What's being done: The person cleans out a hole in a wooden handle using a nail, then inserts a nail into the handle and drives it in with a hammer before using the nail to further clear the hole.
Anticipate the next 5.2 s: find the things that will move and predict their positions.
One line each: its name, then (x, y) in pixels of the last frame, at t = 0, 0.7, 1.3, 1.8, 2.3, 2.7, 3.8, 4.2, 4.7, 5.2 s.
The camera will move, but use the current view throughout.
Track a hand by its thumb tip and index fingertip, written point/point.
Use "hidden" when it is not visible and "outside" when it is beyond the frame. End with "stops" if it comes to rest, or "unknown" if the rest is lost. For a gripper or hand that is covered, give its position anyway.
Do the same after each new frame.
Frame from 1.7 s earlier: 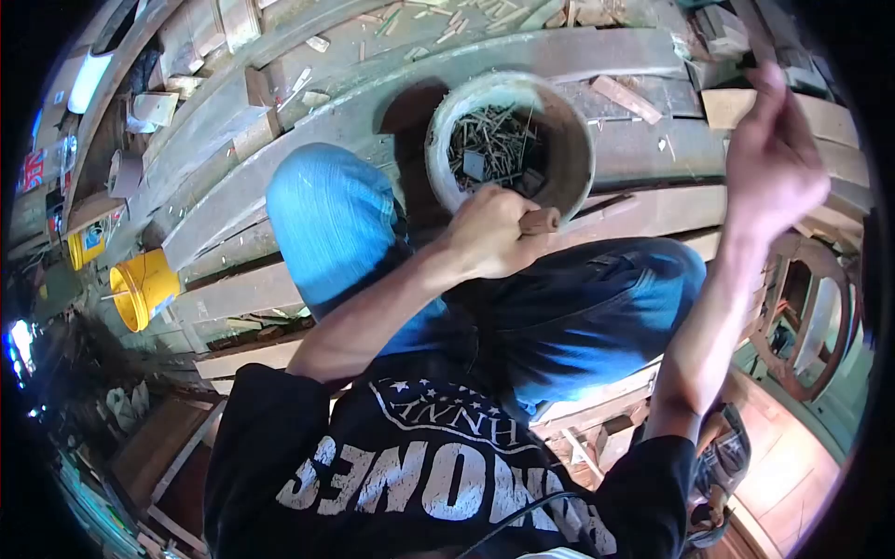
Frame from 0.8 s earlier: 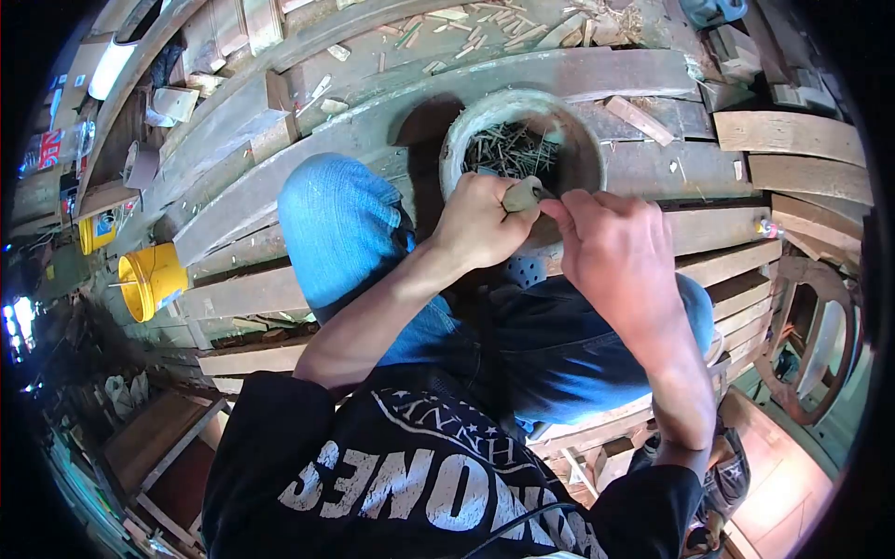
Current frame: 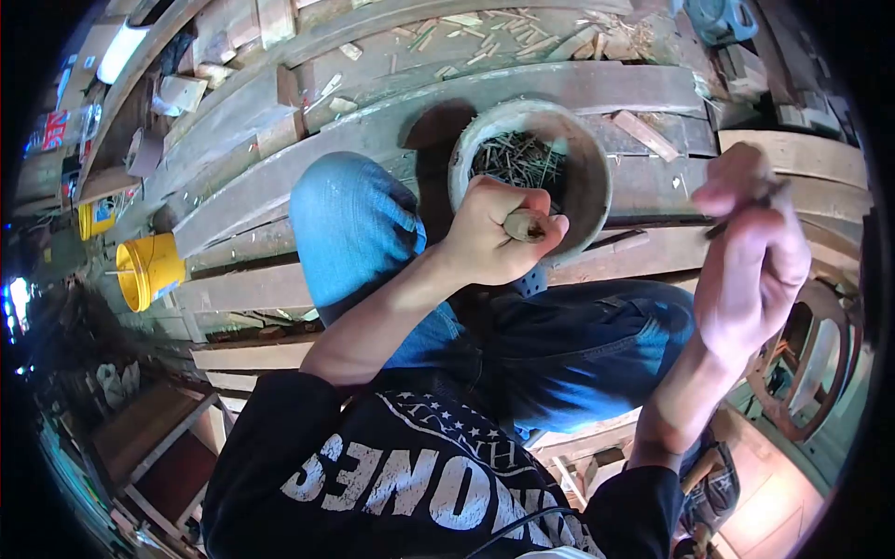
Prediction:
long dark metal nail: (745, 210) (622, 216) (577, 246) (573, 254) (626, 215) (639, 266) (599, 277) (585, 273) (560, 263) (551, 264)
left hand: (561, 224)/(512, 237) (556, 225)/(529, 229) (539, 223)/(526, 226) (532, 224)/(525, 227) (553, 225)/(516, 237) (557, 229)/(521, 241) (564, 219)/(525, 232) (563, 215)/(521, 232) (554, 202)/(511, 229) (551, 194)/(509, 223)
right hand: (767, 231)/(709, 204) (583, 214)/(595, 210) (604, 263)/(621, 270) (591, 259)/(591, 278) (626, 245)/(622, 239) (639, 274)/(639, 260) (614, 285)/(613, 268) (596, 283)/(602, 259) (585, 280)/(595, 287) (625, 239)/(616, 267)

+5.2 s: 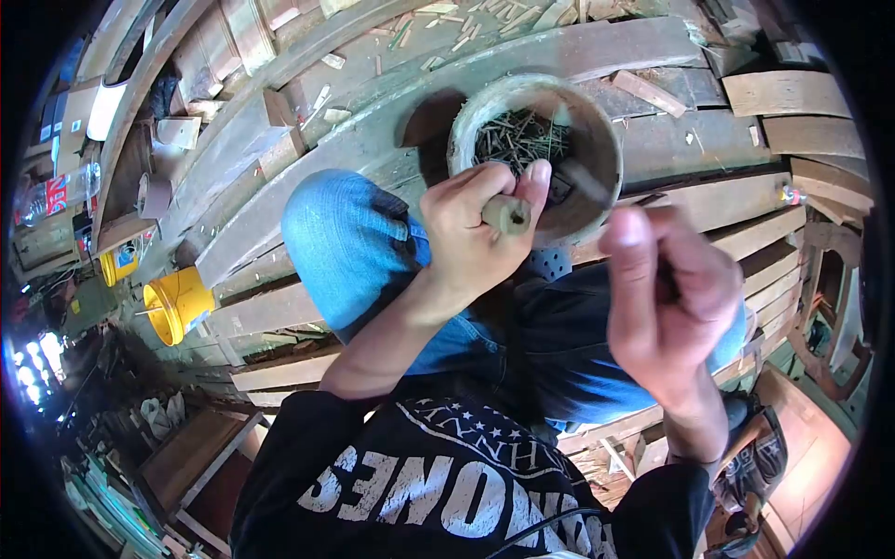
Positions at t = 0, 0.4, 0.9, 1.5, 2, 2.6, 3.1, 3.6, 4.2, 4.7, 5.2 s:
wooden handle with a hole in its end: (503, 214) (499, 218) (503, 225) (507, 223) (524, 228) (522, 228) (523, 224) (525, 226) stops
long dark metal nail: (544, 250) (535, 252) (546, 243) (549, 239) (563, 241) (567, 240) (569, 232) (569, 238) (564, 245) (573, 240) (572, 238)
left hand: (540, 170)/(499, 211) (541, 170)/(495, 213) (548, 177)/(495, 217) (549, 175)/(499, 216) (561, 194)/(518, 224) (559, 198)/(515, 230) (560, 194)/(513, 227) (560, 200)/(516, 232) (566, 223)/(534, 246) (567, 219)/(528, 241) (565, 220)/(535, 241)
right hand: (620, 211)/(617, 245) (565, 258)/(577, 271) (574, 255)/(582, 265) (578, 251)/(587, 262) (586, 256)/(602, 256) (589, 258)/(599, 231) (594, 249)/(606, 232) (594, 258)/(602, 235) (609, 258)/(611, 233) (604, 258)/(613, 229) (601, 264)/(602, 228)

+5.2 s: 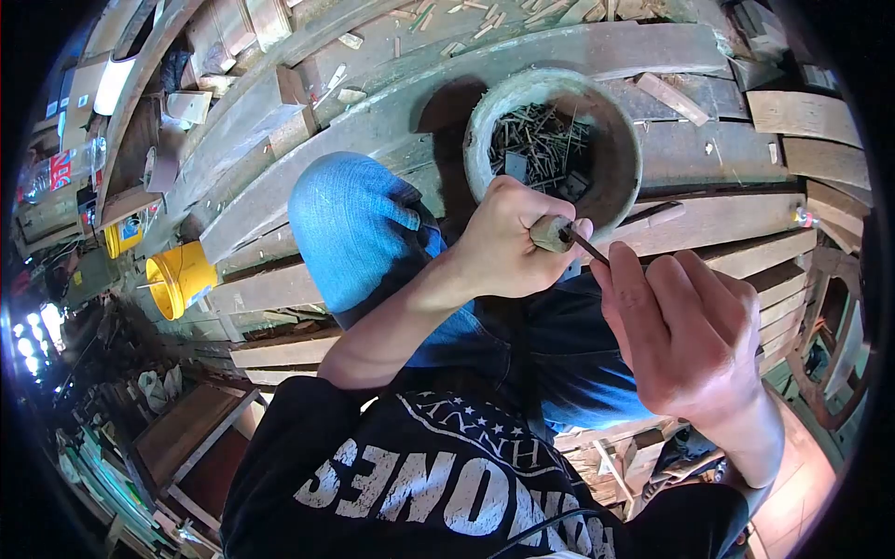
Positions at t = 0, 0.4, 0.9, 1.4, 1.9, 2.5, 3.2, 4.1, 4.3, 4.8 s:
wooden handle with a hole in its end: (550, 233) (546, 234) (548, 235) (546, 233) (549, 236) (550, 234) (547, 241) (556, 229) (554, 233) (525, 248)
long dark metal nail: (594, 253) (590, 253) (588, 256) (590, 252) (588, 257) (590, 254) (580, 260) (590, 257) (586, 257) (560, 265)
left hand: (586, 229)/(553, 247) (585, 228)/(541, 246) (585, 231)/(544, 249) (586, 233)/(549, 251) (585, 235)/(541, 253) (588, 234)/(545, 255) (578, 236)/(537, 254) (577, 243)/(559, 255) (574, 225)/(544, 248) (556, 272)/(534, 267)
right hand: (621, 282)/(627, 247) (628, 284)/(630, 247) (639, 301)/(635, 251) (629, 290)/(630, 255) (629, 286)/(628, 255) (638, 287)/(631, 249) (624, 287)/(627, 263) (621, 283)/(637, 262) (628, 311)/(634, 277) (588, 290)/(592, 268)

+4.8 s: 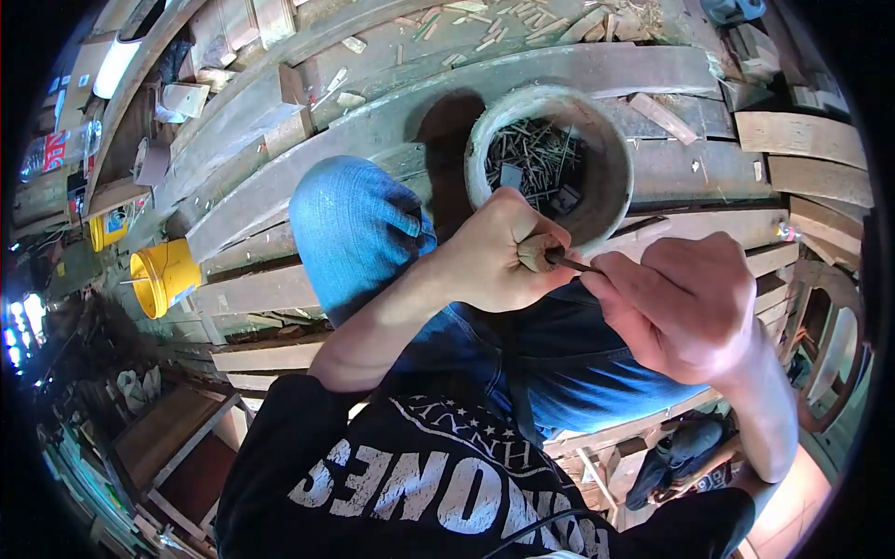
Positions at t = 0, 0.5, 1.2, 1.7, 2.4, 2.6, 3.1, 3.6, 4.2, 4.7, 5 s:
wooden handle with a hole in its end: (537, 253) (555, 230) (531, 238) (540, 220) (531, 238) (528, 233) (517, 207) (528, 248) (527, 232) (529, 237) (535, 242)
long dark metal nail: (579, 267) (589, 253) (572, 260) (574, 240) (568, 259) (566, 258) (544, 230) (561, 269) (553, 257) (556, 264) (567, 262)
left hand: (565, 276)/(544, 271) (569, 249)/(560, 251) (535, 267)/(552, 274) (552, 216)/(533, 246) (566, 230)/(540, 251) (575, 211)/(527, 242) (554, 173)/(510, 209) (576, 227)/(515, 251) (559, 186)/(513, 230) (568, 211)/(528, 241) (577, 225)/(538, 248)
right hand: (603, 290)/(609, 269) (629, 290)/(633, 263) (609, 273)/(610, 245) (606, 274)/(615, 246) (598, 282)/(601, 256) (609, 295)/(604, 250) (568, 255)/(584, 237) (579, 290)/(592, 272) (563, 285)/(581, 265) (563, 296)/(580, 276) (598, 309)/(598, 274)

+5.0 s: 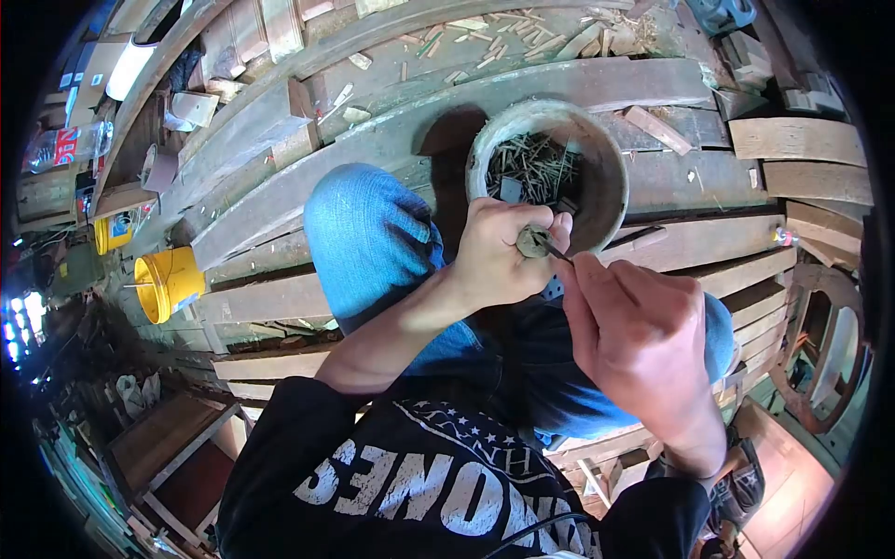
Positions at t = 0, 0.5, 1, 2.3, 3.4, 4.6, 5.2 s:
wooden handle with a hole in its end: (531, 242) (537, 238) (532, 233) (553, 239) (536, 223) (541, 212) (552, 199)
long dark metal nail: (559, 254) (561, 248) (553, 242) (577, 248) (559, 234) (562, 224) (564, 207)
left hand: (570, 225)/(534, 247) (571, 221)/(535, 246) (559, 210)/(522, 235) (579, 224)/(547, 242) (579, 218)/(526, 235) (581, 212)/(536, 225) (579, 178)/(541, 206)
right hand: (590, 298)/(589, 264) (580, 274)/(592, 262) (568, 265)/(584, 269) (588, 273)/(604, 272) (569, 254)/(580, 250) (571, 241)/(581, 229) (569, 224)/(587, 254)

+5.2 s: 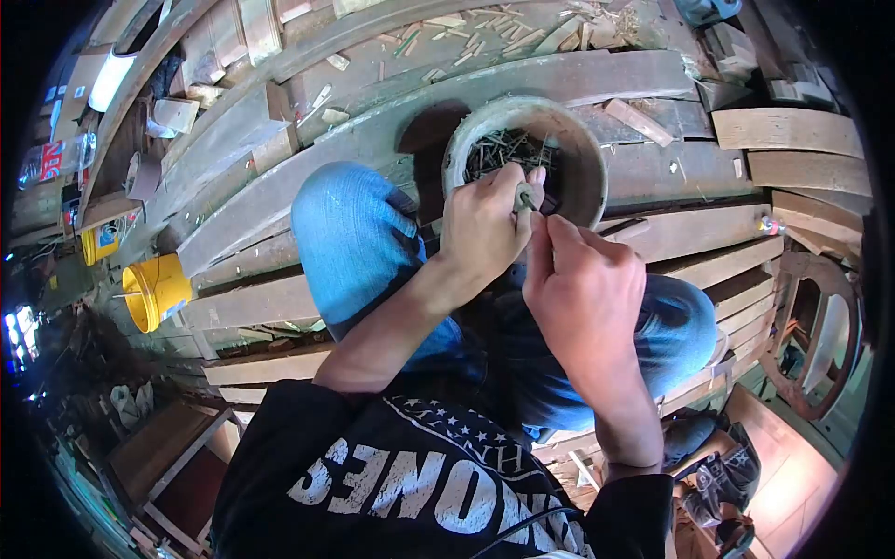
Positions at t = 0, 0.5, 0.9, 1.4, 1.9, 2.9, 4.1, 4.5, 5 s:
wooden handle with a hole in its end: (523, 198) (538, 225) (557, 263) (544, 298) (539, 273) (539, 222) (502, 249) (501, 253) (497, 237)
long dark metal nail: (533, 207) (564, 233) (591, 294) (558, 315) (558, 291) (563, 239) (541, 264) (535, 264) (523, 250)
left hand: (549, 176)/(512, 206) (555, 248)/(551, 223) (574, 298)/(559, 285) (558, 341)/(516, 332) (556, 294)/(501, 292) (564, 199)/(524, 240) (562, 254)/(507, 269) (558, 259)/(509, 263) (552, 221)/(497, 250)
right hand: (538, 224)/(557, 253) (587, 244)/(606, 275) (601, 310)/(617, 288) (581, 326)/(586, 322) (577, 310)/(594, 302) (581, 263)/(586, 274) (575, 291)/(576, 271) (568, 286)/(575, 265) (542, 271)/(566, 273)

